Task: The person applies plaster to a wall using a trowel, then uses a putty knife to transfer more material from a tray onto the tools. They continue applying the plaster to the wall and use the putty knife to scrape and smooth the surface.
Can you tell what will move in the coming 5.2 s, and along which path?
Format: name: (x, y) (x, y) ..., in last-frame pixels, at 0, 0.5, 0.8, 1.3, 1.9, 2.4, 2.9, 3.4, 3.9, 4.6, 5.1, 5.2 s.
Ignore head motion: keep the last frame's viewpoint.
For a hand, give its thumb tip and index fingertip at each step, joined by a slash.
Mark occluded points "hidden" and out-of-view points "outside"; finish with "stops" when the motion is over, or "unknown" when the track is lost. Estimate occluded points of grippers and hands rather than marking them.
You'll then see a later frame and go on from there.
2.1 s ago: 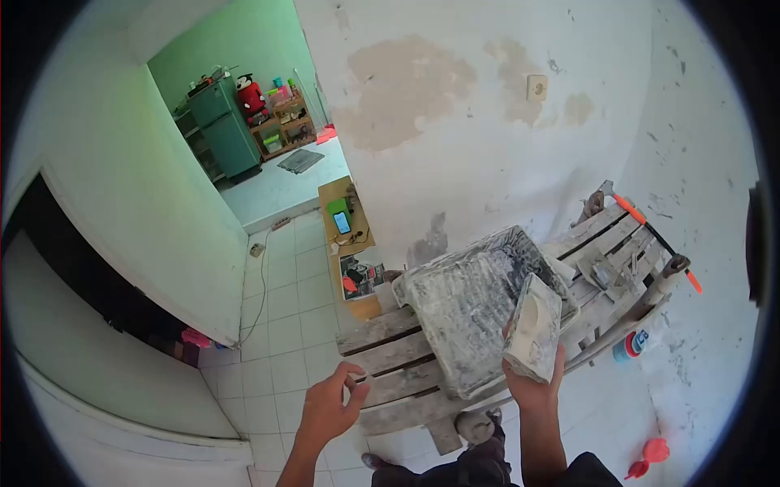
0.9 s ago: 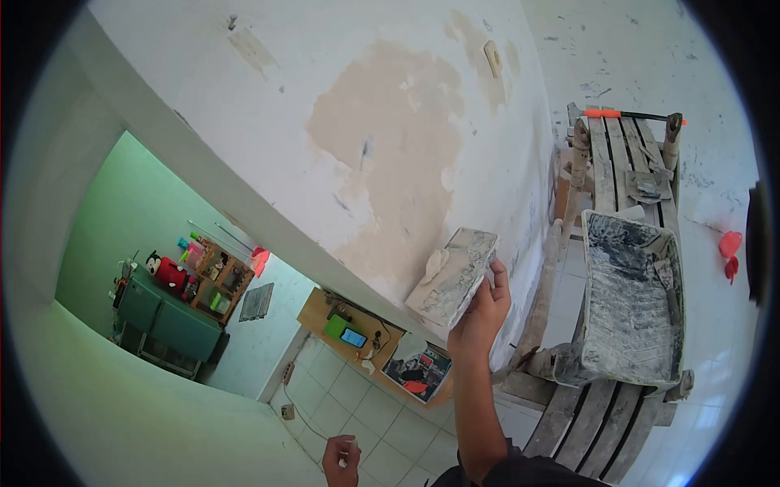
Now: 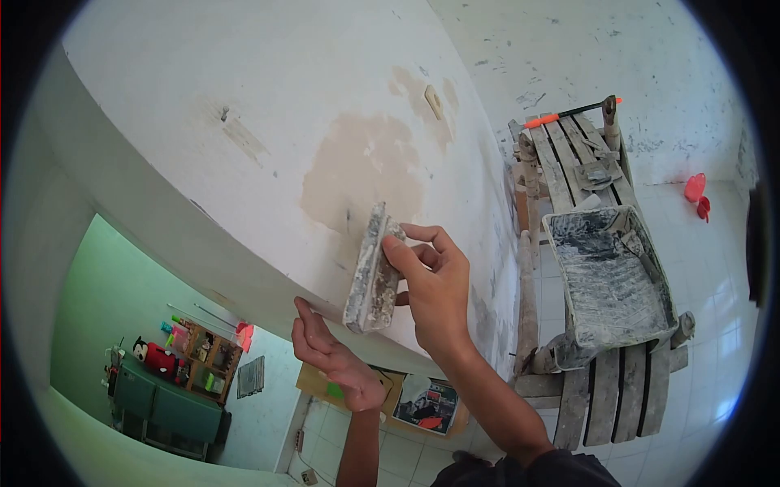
plaster-covered rectangular trowel: (373, 269) (451, 275) (422, 274) (396, 167) (437, 267) (358, 221) (429, 214) (350, 146) (439, 246) (378, 229) (450, 268) (446, 273)
left hand: (326, 370)/(293, 315) (331, 377)/(292, 318) (346, 374)/(293, 316) (344, 365)/(296, 314) (360, 370)/(296, 314) unknown
right hand: (393, 235)/(399, 231) (478, 256)/(469, 250) (444, 253)/(441, 253) (436, 145)/(419, 146) (460, 249)/(457, 249) (384, 187)/(389, 192) (454, 193)/(448, 194) (383, 115)/(384, 124) (464, 224)/(458, 224) (399, 193)/(407, 195) (466, 244)/(466, 238) (460, 253)/(462, 248)

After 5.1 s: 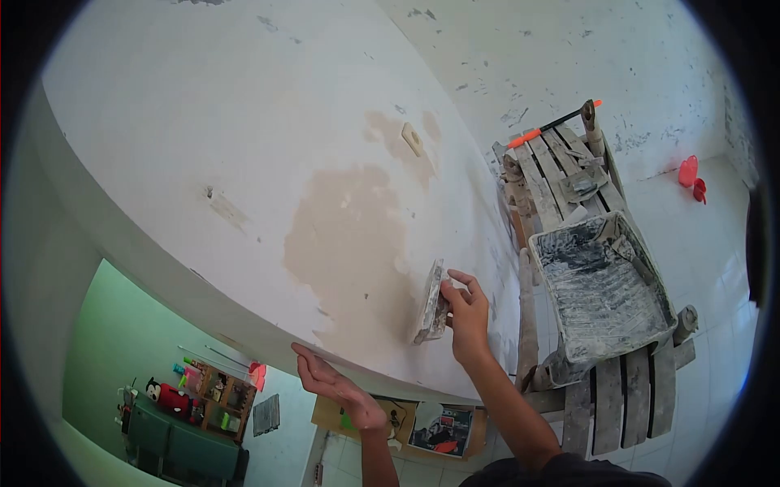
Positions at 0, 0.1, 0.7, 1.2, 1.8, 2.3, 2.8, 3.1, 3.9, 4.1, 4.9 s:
plaster-covered rectangular trowel: (431, 303) (430, 308) (381, 284) (445, 276) (386, 316) (309, 174) (347, 318) (308, 320) (332, 294) (264, 266) (260, 316)
left hand: (341, 386)/(296, 354) (343, 388)/(296, 355) (343, 389)/(297, 354) (342, 386)/(296, 355) (344, 425)/(296, 393) (338, 432)/(295, 398) (329, 434)/(303, 406) (328, 442)/(311, 418) (338, 458)/(325, 435) (333, 460)/(326, 439) (340, 464)/(333, 449)
right hand: (444, 280)/(446, 273) (441, 288)/(444, 282) (393, 255)/(396, 247) (459, 244)/(446, 233) (403, 289)/(405, 281) (336, 127)/(332, 107) (349, 284)/(348, 263) (308, 286)/(313, 262) (337, 263)/(341, 245) (265, 226)/(276, 208) (263, 290)/(253, 269)

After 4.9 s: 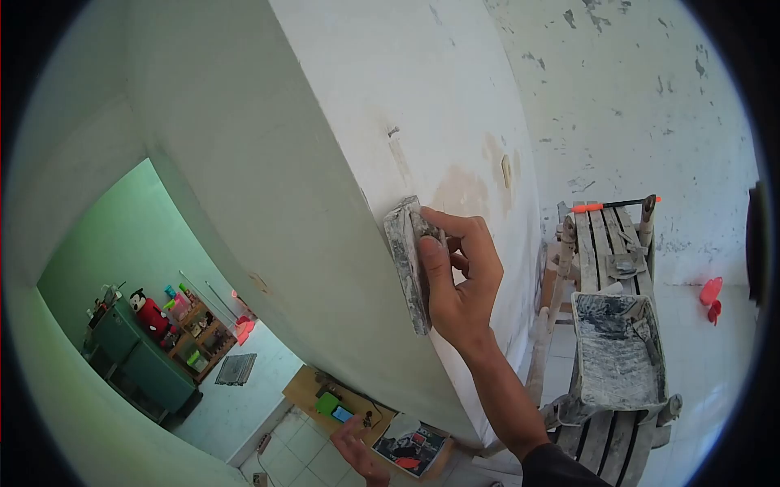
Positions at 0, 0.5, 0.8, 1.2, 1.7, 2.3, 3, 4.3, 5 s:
plaster-covered rectangular trowel: (411, 263) (458, 338) (434, 252) (363, 397) (425, 277) (442, 279) (433, 237) (433, 265) (431, 268)
left hand: (357, 441)/(350, 424) (361, 442)/(350, 426) (356, 447)/(347, 433) (353, 446)/(352, 432) (353, 450)/(351, 439) (356, 459)/(354, 447) stops
right hand: (426, 240)/(427, 218) (476, 316)/(473, 287) (452, 228)/(450, 207) (393, 383)/(384, 361) (434, 272)/(435, 247) (460, 269)/(461, 248) (452, 238)/(451, 216) (456, 288)/(444, 277) (453, 293)/(445, 277)

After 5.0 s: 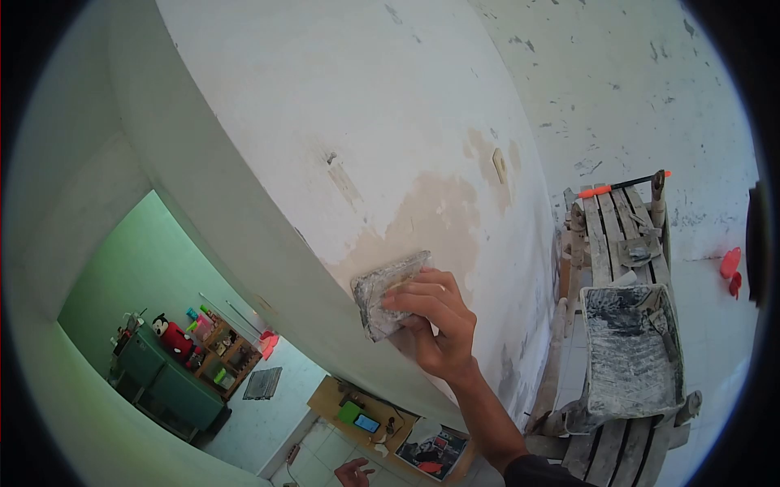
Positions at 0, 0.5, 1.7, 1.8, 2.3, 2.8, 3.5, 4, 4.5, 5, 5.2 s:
plaster-covered rectangular trowel: (388, 295) (409, 281) (445, 353) (442, 347) (376, 230) (410, 272) (438, 342) (422, 367) (441, 201) (442, 321) (433, 275)
left hand: (359, 473)/(356, 463) (358, 469)/(356, 460) (369, 463)/(365, 455) (370, 463)/(366, 454) (386, 448)/(383, 439) (378, 461)/(380, 454) (368, 476)/(365, 466) (365, 479)/(362, 470) (365, 479)/(362, 470) (370, 472)/(367, 463) (368, 473)/(365, 465)
right hand: (418, 317)/(399, 305) (432, 302)/(417, 284) (471, 329)/(467, 320) (468, 322)/(464, 315) (422, 193)/(407, 184) (426, 268)/(415, 244) (458, 354)/(442, 346) (439, 379)/(422, 378) (449, 199)/(444, 183) (451, 317)/(444, 302) (445, 284)/(442, 270)

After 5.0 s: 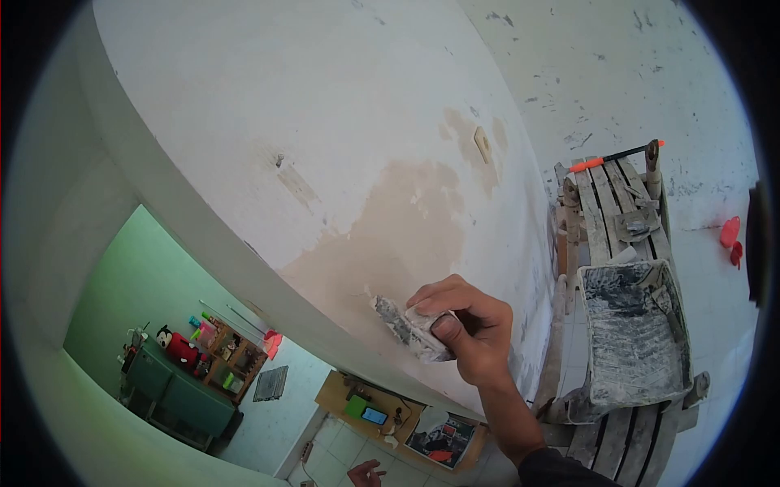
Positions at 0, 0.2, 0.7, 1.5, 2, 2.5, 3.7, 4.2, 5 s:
plaster-covered rectangular trowel: (413, 329) (401, 278) (400, 321) (410, 320) (350, 403) (393, 233) (388, 360) (421, 225) (432, 234)
right hand: (424, 323)/(414, 308) (416, 286)/(408, 272) (424, 337)/(403, 336) (429, 328)/(416, 332) (386, 400)/(361, 409) (411, 227)/(400, 218) (412, 352)/(402, 354) (434, 222)/(427, 210) (444, 234)/(438, 226)

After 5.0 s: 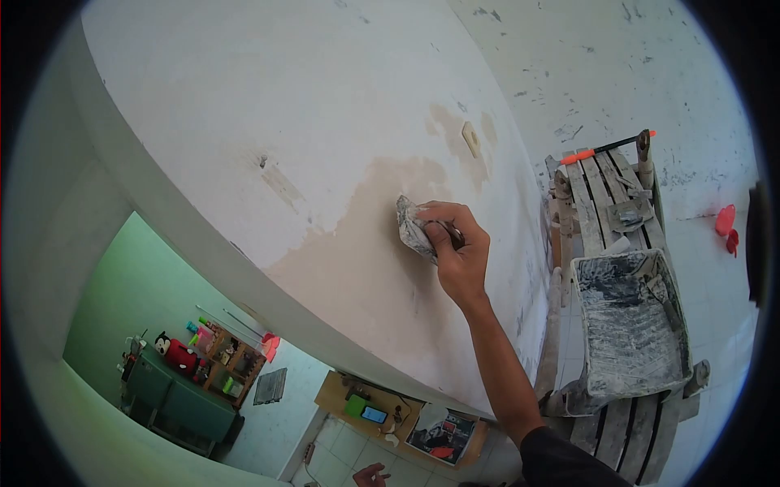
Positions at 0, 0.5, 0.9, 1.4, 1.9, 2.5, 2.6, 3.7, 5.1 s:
plaster-covered rectangular trowel: (418, 229) (394, 392) (421, 285) (430, 329) (422, 384) (392, 411) (448, 364) (589, 418) (609, 441)
left hand: (376, 476)/(373, 467) (377, 471)/(373, 462) (372, 476)/(368, 467) (373, 473)/(370, 465) (377, 472)/(373, 464) (386, 468)/(381, 460) (384, 470)/(377, 461) (487, 438)/(493, 421) (596, 334)/(584, 326)
right hand: (431, 229)/(424, 221) (414, 390)/(408, 399) (433, 285)/(427, 280) (436, 344)/(428, 341) (434, 378)/(431, 388) (405, 412)/(401, 422) (464, 364)/(464, 361) (590, 428)/(602, 405) (665, 323)/(669, 314)

